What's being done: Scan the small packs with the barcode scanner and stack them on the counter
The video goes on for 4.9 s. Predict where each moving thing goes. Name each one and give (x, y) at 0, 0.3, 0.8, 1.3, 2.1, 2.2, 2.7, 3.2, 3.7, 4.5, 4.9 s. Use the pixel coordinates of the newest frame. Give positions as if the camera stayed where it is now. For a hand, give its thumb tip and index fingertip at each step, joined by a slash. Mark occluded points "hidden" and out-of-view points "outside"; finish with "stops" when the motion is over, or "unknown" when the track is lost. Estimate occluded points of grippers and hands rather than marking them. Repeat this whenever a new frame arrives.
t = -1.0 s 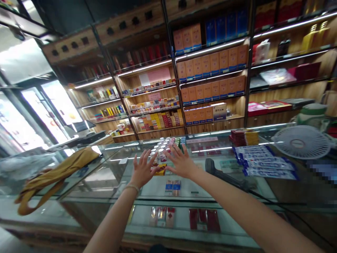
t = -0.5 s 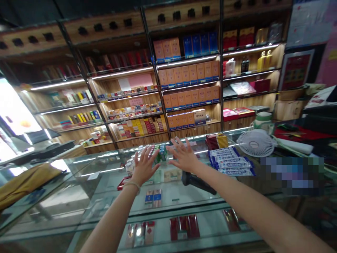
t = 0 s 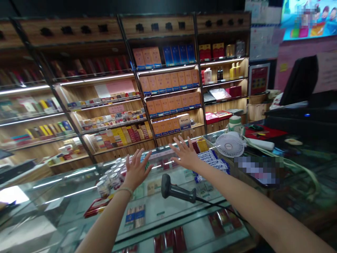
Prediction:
red and yellow snack pack: (200, 141) (200, 141) (200, 141) (200, 141) (197, 141) (196, 142) (196, 141) (184, 140) (167, 148) (168, 160) (168, 162)
left hand: (152, 164)/(150, 152) (160, 153)/(158, 143) (172, 144)/(169, 134) (188, 141)/(183, 132) (193, 145)/(189, 142) (193, 145)/(189, 142) (193, 148)/(189, 142) (179, 148)/(176, 138) (160, 156)/(158, 145) (161, 170)/(158, 158) (161, 170)/(158, 158)
right hand: (171, 159)/(169, 145) (182, 149)/(182, 137) (197, 139)/(198, 127) (201, 143)/(200, 133) (204, 141)/(201, 139) (204, 141)/(201, 139) (205, 142)/(202, 138) (193, 142)/(191, 135) (176, 150)/(174, 140) (175, 161)/(174, 153) (175, 163)/(174, 154)

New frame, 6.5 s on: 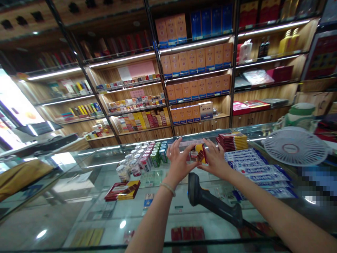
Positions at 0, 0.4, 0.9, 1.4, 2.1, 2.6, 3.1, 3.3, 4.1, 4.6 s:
red and yellow snack pack: (197, 154) (195, 156) (194, 153) (195, 154) (189, 153) (190, 153) (189, 152) stops
black handheld barcode scanner: (212, 201) (212, 201) (212, 201) (212, 201) (212, 201) (204, 196) (218, 177) (217, 177) (206, 183) (201, 184)
left hand: (197, 162)/(193, 146) (198, 166)/(195, 148) (195, 162)/(181, 141) (191, 164)/(187, 148) (186, 162)/(184, 148) (187, 163)/(185, 148) (186, 162)/(184, 146) stops
right hand: (197, 163)/(198, 146) (196, 163)/(196, 148) (201, 158)/(201, 146) (203, 159)/(202, 147) (198, 159)/(197, 154) (201, 203)/(203, 189) (213, 187)/(212, 179) (213, 189)/(214, 182) (205, 187)/(206, 179) (195, 194)/(202, 180)

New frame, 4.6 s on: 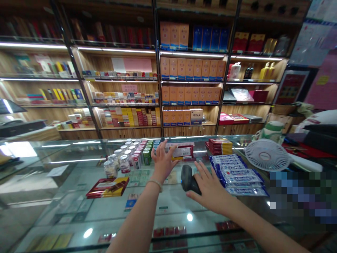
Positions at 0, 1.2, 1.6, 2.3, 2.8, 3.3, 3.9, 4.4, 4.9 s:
red and yellow snack pack: (182, 152) (185, 152) (187, 146) (186, 149) (191, 147) (193, 147) (192, 146) (168, 148) (118, 171)
black handheld barcode scanner: (192, 183) (201, 190) stops
left hand: (177, 161)/(176, 146) (177, 160)/(176, 145) (178, 155)/(175, 140) (188, 151)/(185, 152) (182, 149)/(182, 150) (185, 155)/(179, 140) (181, 156)/(179, 142) (153, 157)/(153, 139) (101, 183)/(105, 161)
right hand: (186, 192)/(193, 180) (193, 159)/(193, 145) (193, 155)/(195, 142) (189, 156)/(186, 145) (195, 151)/(192, 140) (201, 152)/(200, 141) (200, 151)/(200, 140) (175, 155)/(179, 139) (127, 177)/(135, 159)

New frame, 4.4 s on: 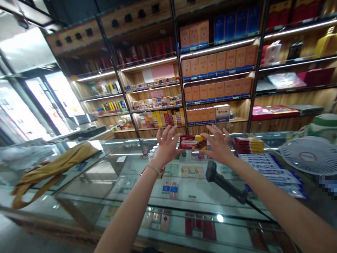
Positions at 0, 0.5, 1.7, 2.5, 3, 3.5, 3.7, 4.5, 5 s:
red and yellow snack pack: (193, 143) (160, 158) (153, 173) (155, 166) stops
left hand: (182, 150)/(181, 136) (149, 166)/(150, 152) (144, 180)/(146, 164) (165, 153)/(164, 142) (195, 146)/(192, 136) (216, 134)/(210, 127) (226, 133)/(220, 126) (245, 140)/(235, 136) (243, 137)/(235, 139)
right hand: (199, 149)/(202, 136) (165, 163)/(169, 151) (155, 178)/(160, 166) (179, 160)/(179, 147) (218, 150)/(219, 138) (245, 136)/(248, 124) (255, 135)/(257, 124) (254, 140)/(258, 135) (255, 137)/(256, 134)

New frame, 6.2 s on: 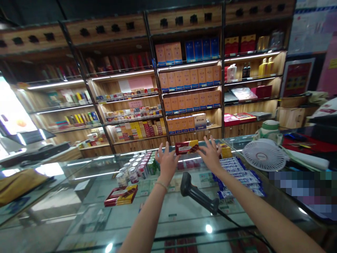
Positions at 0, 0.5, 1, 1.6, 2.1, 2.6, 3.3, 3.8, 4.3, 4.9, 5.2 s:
red and yellow snack pack: (187, 147) (186, 153) (186, 155) (183, 158) (175, 161) (183, 163) (187, 159) (187, 160) (181, 159) stops
black handheld barcode scanner: (198, 195) (198, 195) (198, 195) (198, 195) (198, 195) (198, 195) (198, 195) (198, 195) (198, 195) (198, 195) (191, 189)
left hand: (179, 155)/(177, 153) (177, 161)/(176, 157) (180, 163)/(173, 149) (181, 166)/(176, 153) (178, 163)/(172, 152) (190, 171)/(182, 155) (186, 167)/(170, 146) (183, 169)/(180, 153) (179, 168)/(174, 155) stops
right hand: (198, 149)/(197, 150) (196, 156)/(195, 158) (197, 156)/(196, 158) (190, 159)/(193, 161) (186, 170)/(181, 164) (190, 168)/(190, 151) (195, 164)/(196, 152) (195, 165)/(195, 153) (193, 165)/(189, 151) (189, 199)/(194, 180) (192, 196)/(196, 188)

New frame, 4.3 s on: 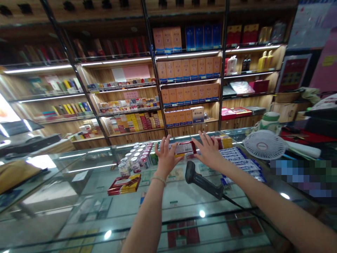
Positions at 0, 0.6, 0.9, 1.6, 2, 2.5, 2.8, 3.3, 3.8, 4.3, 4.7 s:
black handheld barcode scanner: (203, 182) (203, 182) (193, 177) (205, 170) (200, 168) (194, 172) (193, 169) (192, 169) (198, 175) stops
right hand: (196, 153)/(192, 140) (192, 186)/(197, 168) (195, 182)/(199, 175) (204, 179)/(203, 172) (202, 176)/(202, 170) (196, 178)/(198, 171) (193, 176)/(196, 169) (188, 175)/(193, 167) (194, 151)/(194, 146) (193, 153)/(191, 145) (192, 155)/(190, 145)

